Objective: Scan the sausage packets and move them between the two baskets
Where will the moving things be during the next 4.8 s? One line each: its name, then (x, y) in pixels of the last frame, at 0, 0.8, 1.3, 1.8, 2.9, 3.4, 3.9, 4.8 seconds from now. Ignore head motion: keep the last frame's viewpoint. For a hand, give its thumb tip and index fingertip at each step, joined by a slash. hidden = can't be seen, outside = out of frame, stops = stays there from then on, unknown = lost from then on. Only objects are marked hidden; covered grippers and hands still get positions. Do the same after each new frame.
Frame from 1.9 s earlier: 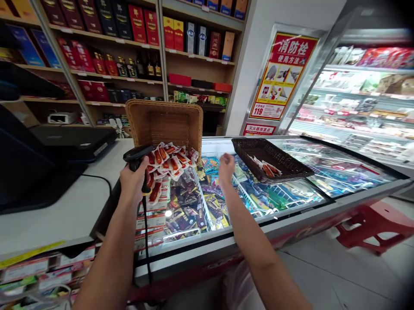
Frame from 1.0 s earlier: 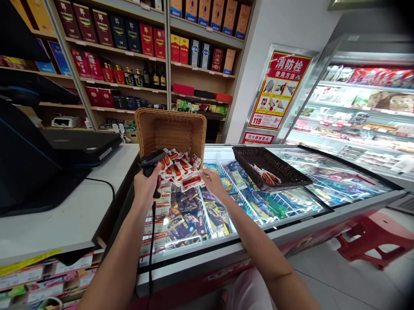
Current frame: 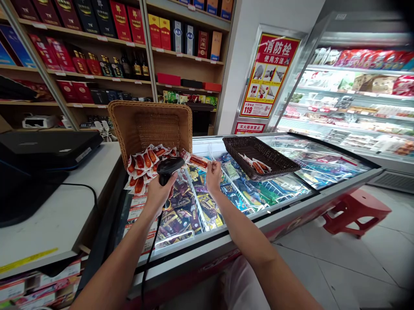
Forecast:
black handheld barcode scanner: (169, 168) (173, 171) (174, 171) hidden (131, 162) (167, 167) (171, 170) hidden
sausage packet: (198, 161) (198, 161) (199, 161) (249, 161) hidden hidden hidden hidden
sausage packet: hidden hidden hidden hidden (183, 164) (198, 160) (197, 160) (255, 159)
right hand: (210, 161)/(210, 165) (211, 160)/(210, 164) (212, 160)/(211, 164) (239, 157)/(242, 156) (192, 165)/(193, 171) (209, 159)/(207, 165) (208, 159)/(207, 166) (252, 164)/(253, 162)

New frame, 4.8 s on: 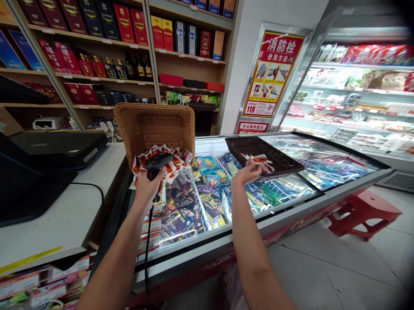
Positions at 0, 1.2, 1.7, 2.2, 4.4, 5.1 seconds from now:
black handheld barcode scanner: hidden (157, 165) (168, 169) (169, 169) hidden (165, 166)
right hand: (255, 164)/(255, 162) (201, 164)/(201, 172) (207, 160)/(207, 167) (205, 161)/(205, 167) (196, 160)/(194, 163) (206, 160)/(202, 163)

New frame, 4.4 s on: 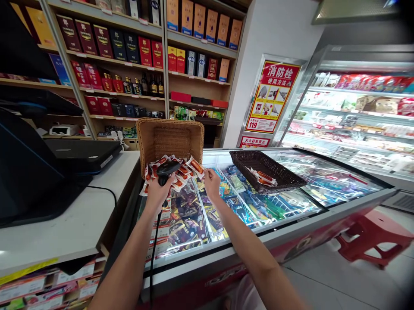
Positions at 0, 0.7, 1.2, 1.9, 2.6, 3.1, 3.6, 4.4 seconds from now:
black handheld barcode scanner: hidden (178, 174) (179, 175) (178, 175) (177, 173) (149, 168) (137, 169) (178, 175)
sausage packet: (196, 166) (202, 168) (202, 168) (202, 168) (209, 164) hidden hidden hidden
right hand: (205, 170)/(202, 173) (214, 171)/(210, 173) (214, 171)/(210, 173) (214, 171)/(210, 173) (221, 168)/(216, 170) (234, 169)/(235, 168) (169, 176)/(169, 178) (216, 169)/(215, 174)

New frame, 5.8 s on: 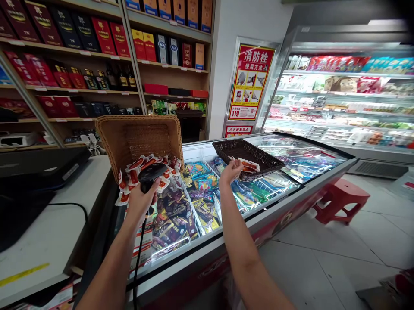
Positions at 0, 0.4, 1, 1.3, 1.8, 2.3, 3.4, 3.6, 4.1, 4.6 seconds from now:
black handheld barcode scanner: (150, 176) (149, 176) (150, 177) (145, 176) (117, 177) (131, 176) (154, 177) (136, 176) (112, 179) (131, 180)
shallow dark wicker basket: (248, 157) (247, 160) (235, 160) stops
sausage packet: hidden hidden hidden hidden hidden (170, 173) (198, 164) (230, 162) hidden hidden
sausage packet: hidden hidden hidden hidden hidden hidden hidden hidden (161, 184) (181, 172)
left hand: (161, 180)/(154, 190) (160, 180)/(153, 192) (159, 181)/(152, 194) (156, 179)/(149, 191) (132, 177)/(127, 187) (144, 177)/(139, 187) (164, 182)/(156, 194) (149, 177)/(143, 186) (126, 176)/(123, 187) unknown
right hand: (236, 163)/(238, 159) (213, 160)/(218, 152) (217, 164)/(220, 163) (223, 168)/(225, 170) (159, 180)/(167, 185) (179, 171)/(180, 178) (209, 162)/(207, 170) (229, 161)/(225, 165) (167, 184)/(170, 190) (191, 172)/(190, 177)

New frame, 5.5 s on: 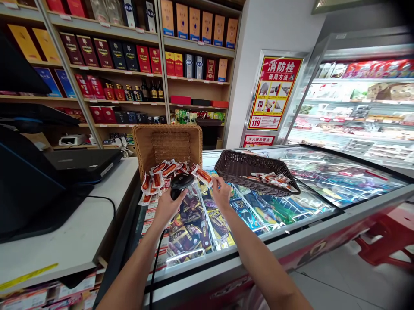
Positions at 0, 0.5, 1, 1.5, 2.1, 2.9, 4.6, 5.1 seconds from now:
black handheld barcode scanner: (180, 183) (180, 183) (181, 184) (179, 182) (131, 177) (157, 177) (178, 182) hidden
sausage packet: hidden hidden hidden hidden hidden (197, 177) (219, 167) hidden
left hand: (187, 190)/(178, 198) (187, 191)/(178, 200) (188, 190)/(179, 200) (187, 188)/(178, 199) (146, 175)/(141, 185) (168, 181)/(164, 188) (187, 188)/(178, 199) unknown
right hand: (214, 177)/(211, 182) (214, 176)/(211, 181) (215, 176)/(212, 181) (220, 174)/(217, 178) (205, 179)/(205, 181) (201, 177)/(200, 181) (226, 171)/(222, 174) (220, 172)/(221, 170)

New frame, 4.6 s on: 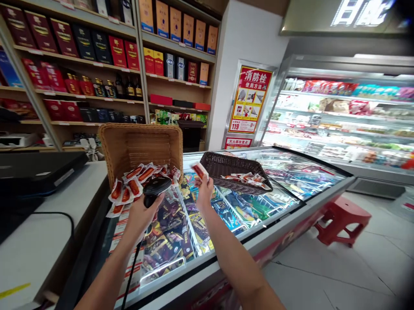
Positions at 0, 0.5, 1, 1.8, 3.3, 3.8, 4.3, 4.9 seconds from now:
black handheld barcode scanner: (155, 189) hidden hidden (160, 190) (132, 184) (89, 191) (125, 185) (156, 190)
sausage packet: hidden hidden hidden (188, 177) (213, 178) hidden hidden hidden
sausage packet: hidden hidden hidden hidden hidden (142, 197) (169, 186) (182, 180)
right hand: (207, 174)/(204, 177) (201, 176)/(203, 174) (145, 193)/(145, 196) (200, 179)/(200, 185) (208, 176)/(208, 177) (142, 206)/(147, 211) (179, 183)/(181, 188) (194, 180)/(193, 184)

